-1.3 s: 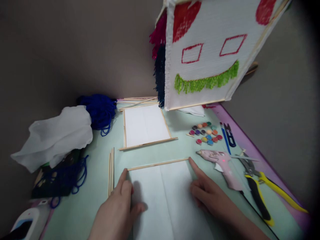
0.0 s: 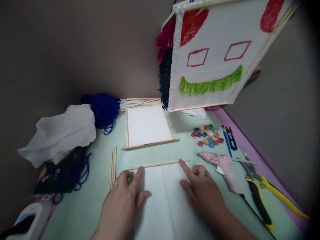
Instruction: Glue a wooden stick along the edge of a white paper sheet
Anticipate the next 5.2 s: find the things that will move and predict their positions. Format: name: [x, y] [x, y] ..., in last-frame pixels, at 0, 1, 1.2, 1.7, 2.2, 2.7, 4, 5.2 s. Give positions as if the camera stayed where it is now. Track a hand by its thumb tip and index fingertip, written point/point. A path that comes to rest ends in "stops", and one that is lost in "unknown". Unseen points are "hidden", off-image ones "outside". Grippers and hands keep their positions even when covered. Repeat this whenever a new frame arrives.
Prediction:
left hand: [140, 188]/[141, 169] [141, 190]/[140, 168] [140, 190]/[140, 168] [140, 189]/[140, 168] [140, 190]/[140, 169] [141, 190]/[140, 169] [141, 190]/[140, 169] [133, 180]/[129, 168]
right hand: [185, 178]/[181, 161] [183, 179]/[181, 161] [183, 179]/[181, 161] [183, 179]/[180, 160] [182, 179]/[180, 161] [182, 179]/[180, 160] [182, 179]/[182, 161] [194, 174]/[187, 158]

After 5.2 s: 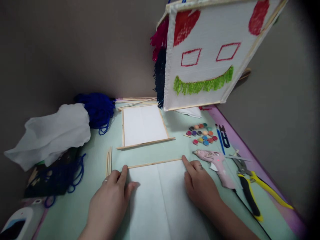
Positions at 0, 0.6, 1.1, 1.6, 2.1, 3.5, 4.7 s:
white paper sheet: [162, 199] [162, 199] [163, 199] [163, 201] [165, 198] [164, 203] [158, 223]
wooden stick: [155, 163] [155, 162] [154, 163] [155, 165] [154, 161] [157, 168] [148, 212]
left hand: [129, 180]/[125, 168] [128, 178]/[125, 168] [129, 179]/[125, 168] [130, 181]/[126, 172] [129, 177]/[125, 167] [124, 175]/[124, 178] [128, 168]/[129, 168]
right hand: [189, 172]/[182, 156] [188, 171]/[182, 157] [186, 171]/[182, 156] [187, 172]/[182, 158] [185, 169]/[182, 154] [194, 168]/[188, 156] [194, 181]/[196, 193]

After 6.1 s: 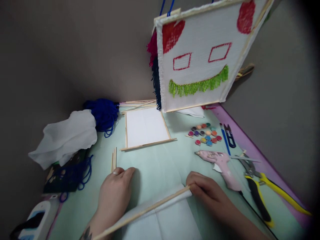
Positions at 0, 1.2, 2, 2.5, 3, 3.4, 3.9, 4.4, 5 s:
wooden stick: [147, 210] [149, 212] [149, 217] [149, 218] [148, 217] [148, 219] [148, 221] [148, 221] [152, 192]
small bunch of wooden sticks: [114, 163] [114, 163] [106, 160] [104, 165] [104, 169] stops
left hand: [124, 177]/[132, 172] [135, 180]/[143, 167] [126, 172]/[122, 160] [132, 182]/[134, 165] [130, 178]/[132, 168] [132, 181]/[135, 172] [131, 178]/[134, 169] [131, 177]/[134, 170] [118, 168]/[114, 155]
right hand: [189, 181]/[193, 194] [190, 182]/[193, 196] [189, 185]/[193, 199] [189, 187]/[193, 200] [190, 186]/[194, 200] [188, 187]/[192, 201] [187, 189]/[193, 202] [187, 188]/[193, 202] [192, 178]/[197, 192]

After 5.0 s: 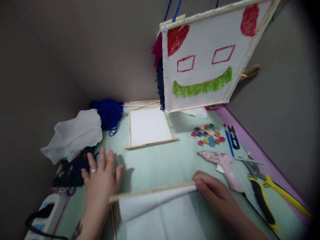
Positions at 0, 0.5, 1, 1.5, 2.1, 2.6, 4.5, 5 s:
white paper sheet: [160, 213] [159, 198] [158, 198] [158, 199] [160, 200] [158, 201] [151, 201] [159, 203]
wooden stick: [155, 190] [161, 172] [160, 172] [160, 178] [162, 181] [160, 181] [157, 165] [157, 166]
left hand: [122, 166]/[118, 153] [122, 169]/[124, 164] [121, 172]/[122, 167] [117, 179]/[114, 177] [116, 186]/[123, 173] [115, 186]/[124, 171] unknown
right hand: [194, 178]/[199, 191] [200, 171]/[204, 186] [200, 173]/[202, 186] [201, 172]/[205, 187] [203, 171]/[206, 186] [201, 172]/[205, 187] [189, 164]/[185, 165] [181, 200]/[179, 204]

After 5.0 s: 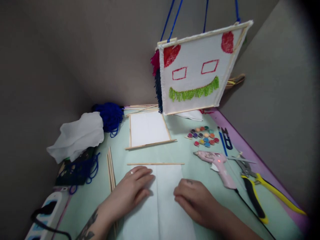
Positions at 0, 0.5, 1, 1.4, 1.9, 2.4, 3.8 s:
white paper sheet: [158, 198] [160, 188] [161, 192] [161, 193] [161, 193] [158, 191] [157, 187]
wooden stick: [155, 164] [152, 157] stops
left hand: [149, 191]/[157, 178] [152, 187]/[157, 169] [152, 189]/[158, 176] [151, 190]/[158, 176] [151, 191]/[158, 176] [139, 175]/[140, 169] [126, 170]/[125, 164]
right hand: [178, 195]/[176, 199] [176, 209]/[168, 205] [175, 184]/[170, 164] [172, 184]/[168, 163] [169, 182]/[167, 163] [174, 179]/[169, 164] [175, 177]/[173, 157]

